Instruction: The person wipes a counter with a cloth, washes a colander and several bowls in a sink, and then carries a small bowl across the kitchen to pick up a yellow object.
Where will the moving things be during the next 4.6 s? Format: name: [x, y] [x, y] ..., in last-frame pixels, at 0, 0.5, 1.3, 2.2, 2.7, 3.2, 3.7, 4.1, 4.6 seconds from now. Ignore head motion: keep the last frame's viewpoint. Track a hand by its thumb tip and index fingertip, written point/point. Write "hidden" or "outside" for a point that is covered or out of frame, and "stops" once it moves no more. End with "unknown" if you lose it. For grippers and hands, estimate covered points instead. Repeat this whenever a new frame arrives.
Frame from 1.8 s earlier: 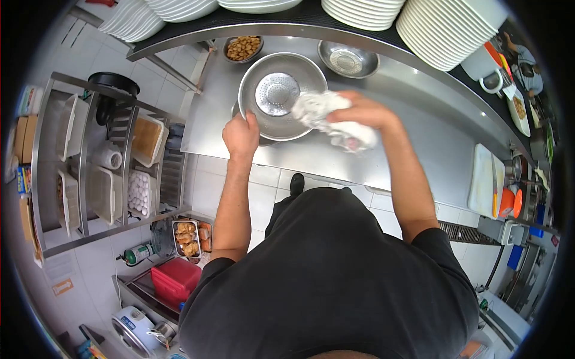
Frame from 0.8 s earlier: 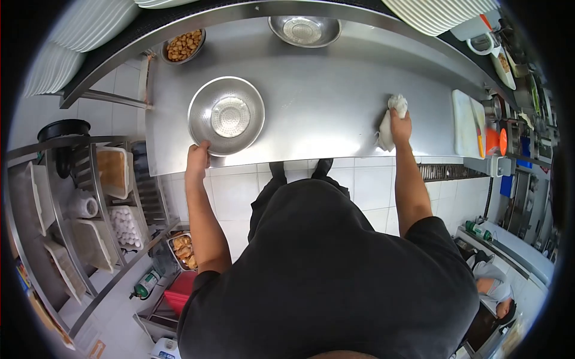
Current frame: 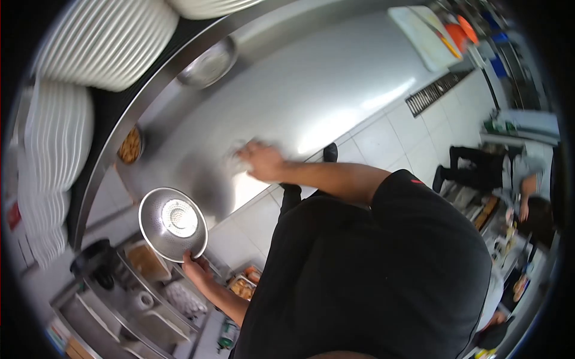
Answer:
perforated steel colander: [173, 224] [338, 95] [485, 86] [511, 69] [519, 68] [519, 60] [522, 60] hidden hidden
stained white cloth: [244, 158] [426, 113] [460, 181] [504, 116] [512, 105] [517, 97] [525, 95] [522, 81] hidden
left hand: [187, 249]/[192, 255] [332, 128]/[329, 140] [478, 81]/[478, 83] [507, 67]/[507, 67] [516, 63]/[515, 63] [517, 59]/[517, 58] [520, 58]/[520, 58] unknown
right hand: [252, 172]/[242, 152] [440, 110]/[445, 109] [461, 175]/[460, 185] [509, 113]/[509, 118] [506, 116]/[505, 124] [520, 95]/[520, 99] [527, 95]/[526, 96] [529, 83]/[527, 82] [531, 83]/[530, 82]

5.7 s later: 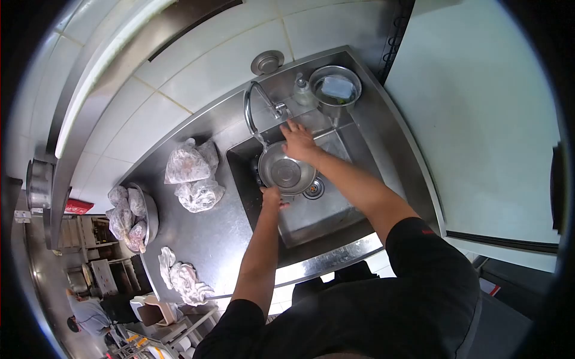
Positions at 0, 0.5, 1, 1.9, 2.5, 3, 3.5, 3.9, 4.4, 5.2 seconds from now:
perforated steel colander: [287, 169] [293, 147] [295, 162] [287, 197] [291, 165] [268, 176] [260, 171] [247, 171] [225, 224] [207, 294]
steel mixing bowl: hidden [291, 185] [291, 185] [291, 185] [291, 185] [291, 185] [291, 185] [291, 185] [288, 165] [264, 176]
light blue sponge: [337, 87] [325, 88] [289, 177] [279, 174] [333, 107] [337, 89] stops
left hand: [276, 186]/[274, 187] [277, 142]/[269, 130] [268, 160]/[268, 161] [287, 200]/[293, 200] [263, 157]/[263, 145] [254, 150]/[255, 140] [259, 180]/[261, 175] [231, 165]/[228, 152] [211, 232]/[204, 218] [216, 264]/[208, 250]
right hand: [287, 142]/[286, 124] [333, 87]/[331, 77] [284, 186]/[284, 172] [282, 174]/[280, 162] [329, 111]/[334, 103] [264, 148]/[259, 137] [279, 144]/[276, 139] [273, 144]/[276, 135] [305, 179]/[304, 178] [270, 147]/[265, 140]

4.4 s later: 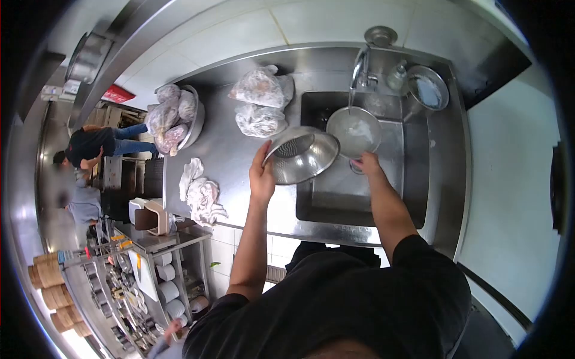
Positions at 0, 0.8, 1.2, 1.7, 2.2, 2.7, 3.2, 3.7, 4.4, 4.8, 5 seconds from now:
perforated steel colander: [302, 155] [288, 192] [259, 182] [273, 178] [334, 185] [317, 184] [188, 248] [171, 264] [169, 189] stops
steel mixing bowl: [353, 132] [341, 131] [345, 137] [341, 124] [337, 151] [320, 184] [196, 238] hidden hidden hidden hidden
stained white cloth: [201, 194] [201, 194] [201, 194] [201, 194] [201, 194] [201, 194] [201, 194] [201, 199] [224, 192] [289, 177] [334, 153]
left hand: [270, 158]/[268, 142] [262, 191]/[260, 175] [229, 194]/[231, 186] [239, 188]/[241, 181] [303, 173]/[296, 146] [294, 190]/[305, 169] [191, 270]/[177, 259] [181, 276]/[182, 274] [170, 204]/[177, 202] [258, 181]/[258, 165] [327, 135]/[326, 129]
right hand: [361, 151]/[360, 150] [354, 108]/[351, 100] [365, 149]/[366, 145] [367, 124]/[368, 113] [363, 148]/[358, 130] [369, 89]/[379, 83] [368, 111]/[370, 108] [197, 216]/[178, 198] [216, 196]/[212, 179] [268, 192]/[273, 166] [326, 163]/[331, 141]

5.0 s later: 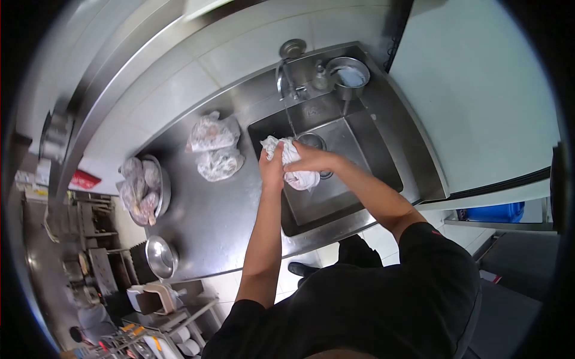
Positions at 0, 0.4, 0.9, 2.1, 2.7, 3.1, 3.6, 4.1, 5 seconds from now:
stained white cloth: [293, 163] [284, 136] [292, 135] [284, 131] [278, 131] [286, 126] [284, 127] [283, 124] [298, 137]
left hand: [279, 146]/[277, 143] [284, 113]/[275, 114] [292, 112]/[286, 114] [274, 114]/[286, 111] [274, 114]/[294, 116] [280, 109]/[286, 108] [277, 104]/[285, 105] [275, 110]/[285, 109] [304, 120]/[298, 121]
right hand: [287, 168]/[284, 151] [304, 108]/[308, 92] [309, 111]/[309, 106] [294, 109]/[294, 112] [282, 122]/[283, 109] [293, 105]/[292, 106] [296, 107]/[288, 109] [285, 114]/[287, 108] [305, 118]/[297, 120]

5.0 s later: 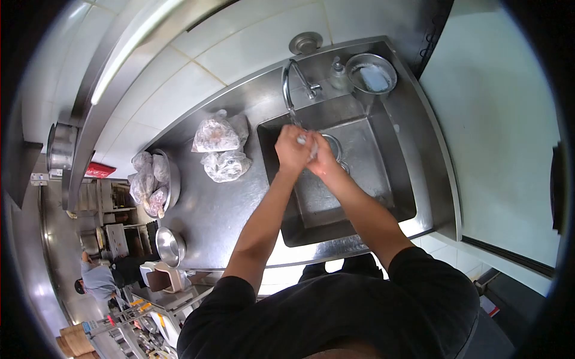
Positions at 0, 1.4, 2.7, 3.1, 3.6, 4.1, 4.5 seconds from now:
perforated steel colander: [170, 247] [170, 247] [170, 247] [170, 247] [170, 247] [162, 253] [178, 314]
stained white cloth: [307, 145] [275, 232] [277, 338] [336, 349] [275, 355] [327, 340] [303, 343]
left hand: [310, 135]/[303, 135] [301, 251]/[302, 245] [278, 336]/[270, 340] [328, 347]/[326, 353] [276, 357]/outside [321, 344]/[331, 345] [301, 347]/[313, 349]
right hand: [313, 130]/[304, 132] [259, 228]/[272, 237] [319, 88]/[323, 88] [303, 135]/[306, 132] [172, 247]/[186, 242] [175, 257]/[177, 258] [182, 311]/[184, 308]

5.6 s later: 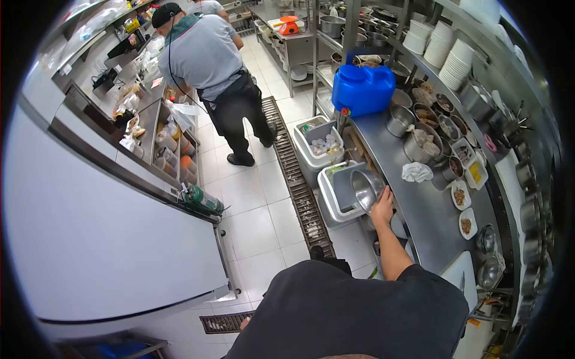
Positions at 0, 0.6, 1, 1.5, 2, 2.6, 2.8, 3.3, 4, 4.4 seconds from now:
perforated steel colander: [368, 190] [285, 147] [262, 110] [251, 72] [228, 41] [246, 20] [249, 12] [267, 4] [287, 4] [282, 1]
stained white cloth: hidden [232, 256] [208, 203] hidden hidden [214, 66] [215, 61] [228, 37] [244, 13] [261, 7]
left hand: [257, 318]/[252, 320] [229, 251]/[223, 253] [206, 199]/[201, 202] [203, 163]/[199, 168] [204, 115]/[203, 120] [215, 63]/[211, 65] [217, 59]/[214, 63] [222, 52]/[218, 56] [242, 12]/[242, 13] [261, 6]/[263, 7]
right hand: [379, 200]/[389, 187] [300, 164]/[298, 166] [272, 124]/[273, 126] [257, 83]/[257, 86] [234, 49]/[234, 52] [250, 27]/[249, 30] [252, 19]/[250, 21] [269, 10]/[267, 11] [290, 8]/[289, 9] [276, 6]/[277, 9]

